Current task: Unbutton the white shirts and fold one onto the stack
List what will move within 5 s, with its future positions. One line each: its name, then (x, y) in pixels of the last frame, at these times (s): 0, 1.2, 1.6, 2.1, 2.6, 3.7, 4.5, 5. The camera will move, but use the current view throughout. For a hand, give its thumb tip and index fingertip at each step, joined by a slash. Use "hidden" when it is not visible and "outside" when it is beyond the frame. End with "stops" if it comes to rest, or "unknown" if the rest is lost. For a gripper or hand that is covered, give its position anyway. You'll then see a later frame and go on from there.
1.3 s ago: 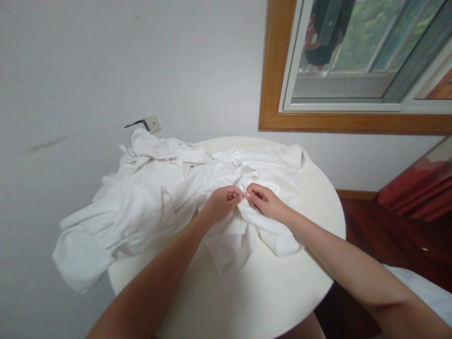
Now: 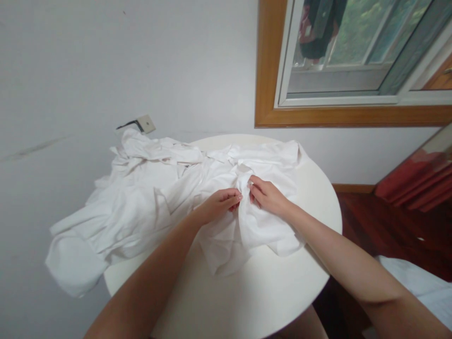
white button-up shirt: (251, 207) (249, 207) (248, 206) (247, 205) (264, 211) (265, 224) (261, 235) (259, 243)
left hand: (242, 197)/(237, 207) (234, 194)/(240, 195) (213, 182)/(204, 179) (204, 189)/(201, 191) (191, 183)/(195, 181) (238, 241)/(238, 228) (251, 207)/(254, 198) (248, 239)/(251, 214)
right hand: (251, 189)/(248, 192) (253, 188)/(245, 186) (293, 171)/(298, 168) (286, 164)/(288, 166) (314, 165)/(316, 160) (262, 170)/(260, 165) (262, 173)/(261, 165) (263, 176)/(262, 172)

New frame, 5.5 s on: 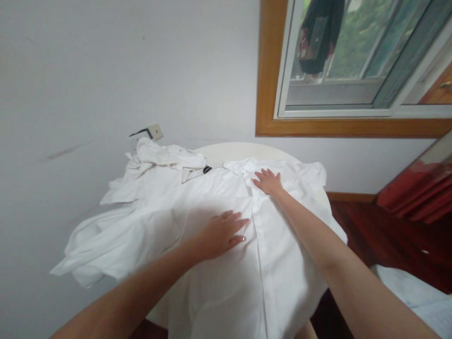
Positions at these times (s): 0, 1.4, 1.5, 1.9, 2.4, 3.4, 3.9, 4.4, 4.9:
white button-up shirt: (254, 245) (251, 238) (252, 239) (254, 243) (252, 240) (252, 245) (252, 242) (253, 237) (251, 234)
left hand: (242, 232)/(246, 218) (231, 161)/(232, 163) (235, 170)/(236, 171) (238, 193)/(236, 180) (237, 193)/(236, 183) (237, 196)/(236, 191) (246, 198)/(244, 187) unknown
right hand: (253, 179)/(256, 173) (250, 187)/(251, 182) (246, 189)/(248, 180) (248, 194)/(247, 185) (245, 167)/(244, 166) (246, 190)/(249, 180) (262, 180)/(264, 174) (239, 166)/(238, 163) (229, 165)/(232, 164)

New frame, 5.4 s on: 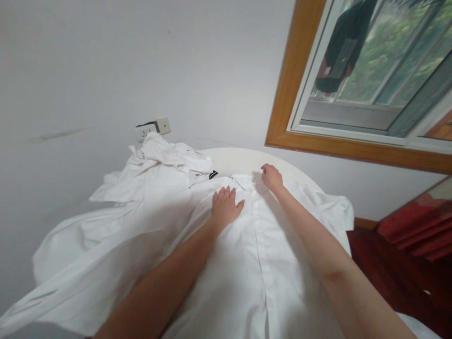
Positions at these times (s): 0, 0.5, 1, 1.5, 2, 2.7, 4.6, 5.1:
white button-up shirt: (256, 256) (258, 268) (257, 266) (259, 266) (260, 266) (260, 267) (258, 262) (256, 264)
left hand: (242, 201)/(234, 189) (229, 196)/(230, 188) (235, 199)/(236, 190) (251, 214)/(250, 199) unknown
right hand: (264, 172)/(261, 170) (278, 194)/(282, 186) (279, 194)/(283, 187) (260, 206)/(267, 195) (263, 206)/(262, 196) (264, 204)/(262, 195) (261, 192)/(261, 184) (263, 193)/(261, 193)

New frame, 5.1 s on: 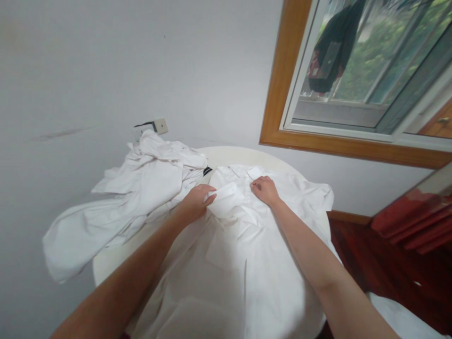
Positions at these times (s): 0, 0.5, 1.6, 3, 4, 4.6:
white button-up shirt: (244, 250) (241, 248) (241, 256) (242, 259) (242, 258) (242, 251)
left hand: (214, 193)/(216, 191) (204, 229)/(210, 203) (198, 208)/(200, 206) (200, 202)/(203, 193) (191, 209)/(197, 207) (215, 180)/(222, 180)
right hand: (253, 186)/(252, 187) (250, 202)/(250, 206) (256, 197)/(259, 202) (266, 221)/(260, 203) (290, 227)/(290, 226) (285, 225)/(289, 227)

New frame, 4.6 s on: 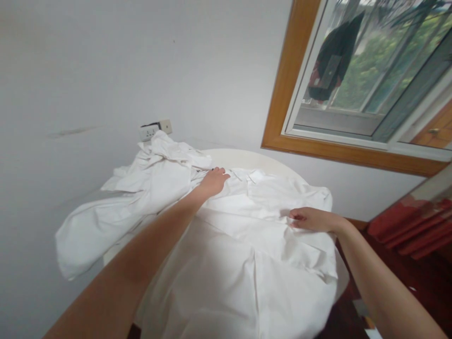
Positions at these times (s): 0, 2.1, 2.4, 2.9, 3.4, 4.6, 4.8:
left hand: (222, 180)/(227, 181) (214, 167)/(214, 163) (223, 166)/(223, 167) (228, 204)/(230, 195) (228, 204)/(228, 193) stops
right hand: (291, 224)/(295, 227) (291, 215)/(292, 219) (288, 214)/(288, 215) (284, 211)/(286, 214) (313, 223)/(311, 227) (268, 231)/(263, 213) (275, 235)/(269, 216)

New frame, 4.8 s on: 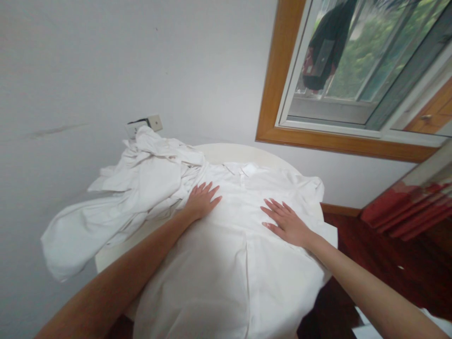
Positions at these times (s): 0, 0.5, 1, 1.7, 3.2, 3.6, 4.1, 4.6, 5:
white button-up shirt: (242, 243) (244, 243) (259, 241) (260, 237) (258, 238) (259, 237) (259, 238) (257, 238) (245, 236)
left hand: (220, 198)/(219, 188) (244, 214)/(247, 199) (260, 213)/(259, 197) (222, 182)/(212, 173) (216, 181)/(214, 176) (216, 181)/(214, 178) (216, 181)/(213, 180) (213, 179)/(207, 167) (206, 160)/(213, 155)

